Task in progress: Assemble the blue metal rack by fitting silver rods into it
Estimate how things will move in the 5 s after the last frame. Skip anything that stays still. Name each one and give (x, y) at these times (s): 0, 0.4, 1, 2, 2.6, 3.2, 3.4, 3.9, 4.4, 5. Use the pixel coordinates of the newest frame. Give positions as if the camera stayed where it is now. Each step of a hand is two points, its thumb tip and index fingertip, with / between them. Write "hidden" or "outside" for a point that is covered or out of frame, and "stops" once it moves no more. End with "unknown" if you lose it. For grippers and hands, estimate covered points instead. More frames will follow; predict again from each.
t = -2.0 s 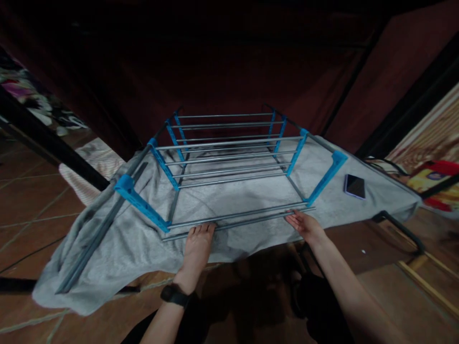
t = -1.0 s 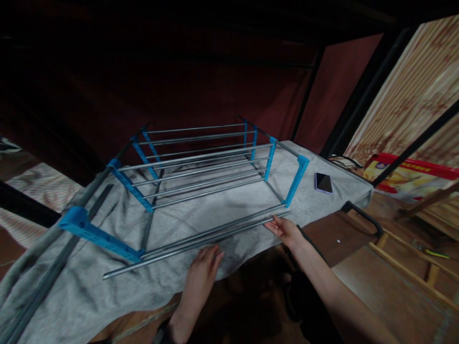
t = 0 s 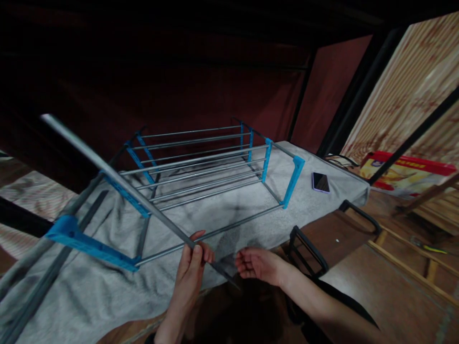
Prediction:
silver metal rod: (159, 216) (227, 205) (228, 245) (217, 248) (223, 243) stops
left hand: (200, 246)/(203, 234) (221, 253)/(223, 243) (217, 259)/(220, 251) (205, 258)/(208, 254) (195, 262)/(197, 257) (183, 264)/(190, 260) (178, 266)/(189, 259) (183, 263)/(190, 253) (184, 264)/(191, 255) (184, 267)/(192, 255)
right hand: (242, 253)/(239, 258) (254, 230)/(251, 230) (262, 223)/(260, 218) (262, 220)/(262, 220) (266, 219)/(266, 219) (270, 218)/(272, 217) (274, 218)/(274, 216) stops

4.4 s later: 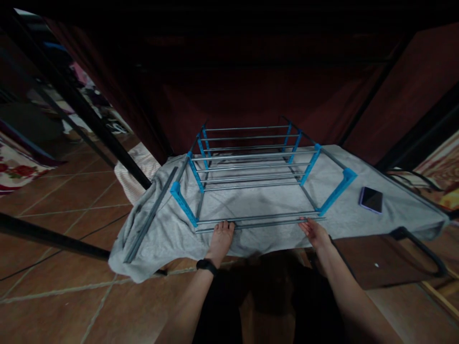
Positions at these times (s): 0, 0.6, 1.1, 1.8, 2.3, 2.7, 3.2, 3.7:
left hand: (227, 232)/(232, 228) (227, 234)/(233, 228) (216, 237)/(221, 231) (201, 234)/(197, 230) unknown
right hand: (305, 221)/(308, 220) (306, 221)/(309, 220) (305, 220)/(308, 220) (307, 220)/(308, 222) (314, 219)/(317, 222) stops

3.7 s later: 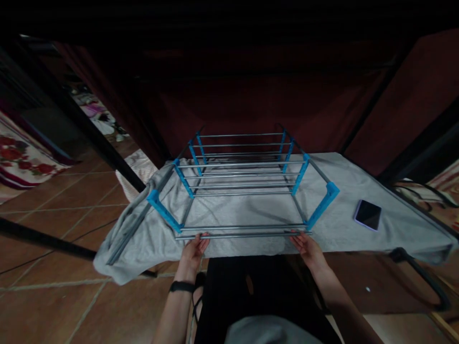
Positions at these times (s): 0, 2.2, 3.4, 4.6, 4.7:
left hand: (201, 237)/(200, 235) (188, 238)/(186, 238) (189, 245)/(188, 241) (194, 242)/(194, 240) (194, 242)/(195, 240)

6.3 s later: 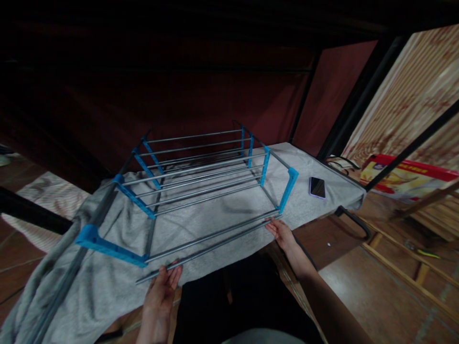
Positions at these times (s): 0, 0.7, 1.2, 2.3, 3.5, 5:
silver metal rod: (221, 244) (221, 244) (222, 244) (223, 244) (217, 255) (230, 213)
left hand: (167, 270)/(167, 269) (167, 272)/(169, 266) (166, 269)/(168, 268) (170, 268)/(170, 265) (194, 263)/(189, 264) (209, 254)/(212, 243)
right hand: (272, 221)/(274, 221) (272, 223)/(274, 221) (272, 221)/(274, 222) (272, 224)/(274, 222) (269, 241)/(270, 239) (257, 242)/(256, 238)

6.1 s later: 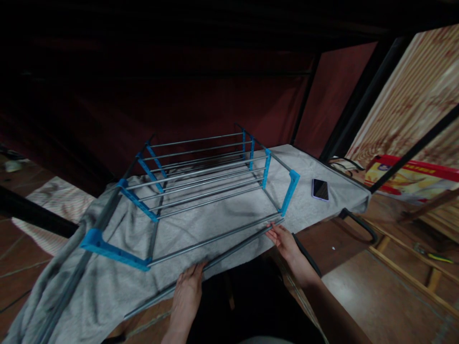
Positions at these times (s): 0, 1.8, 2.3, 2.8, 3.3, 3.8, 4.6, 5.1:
silver metal rod: (217, 259) (221, 249) (221, 251) (222, 249) stops
left hand: (196, 276)/(206, 264) (150, 288)/(145, 282) (152, 289)/(146, 285) (151, 284)/(147, 281) (159, 277)/(153, 281) (162, 274)/(159, 274) stops

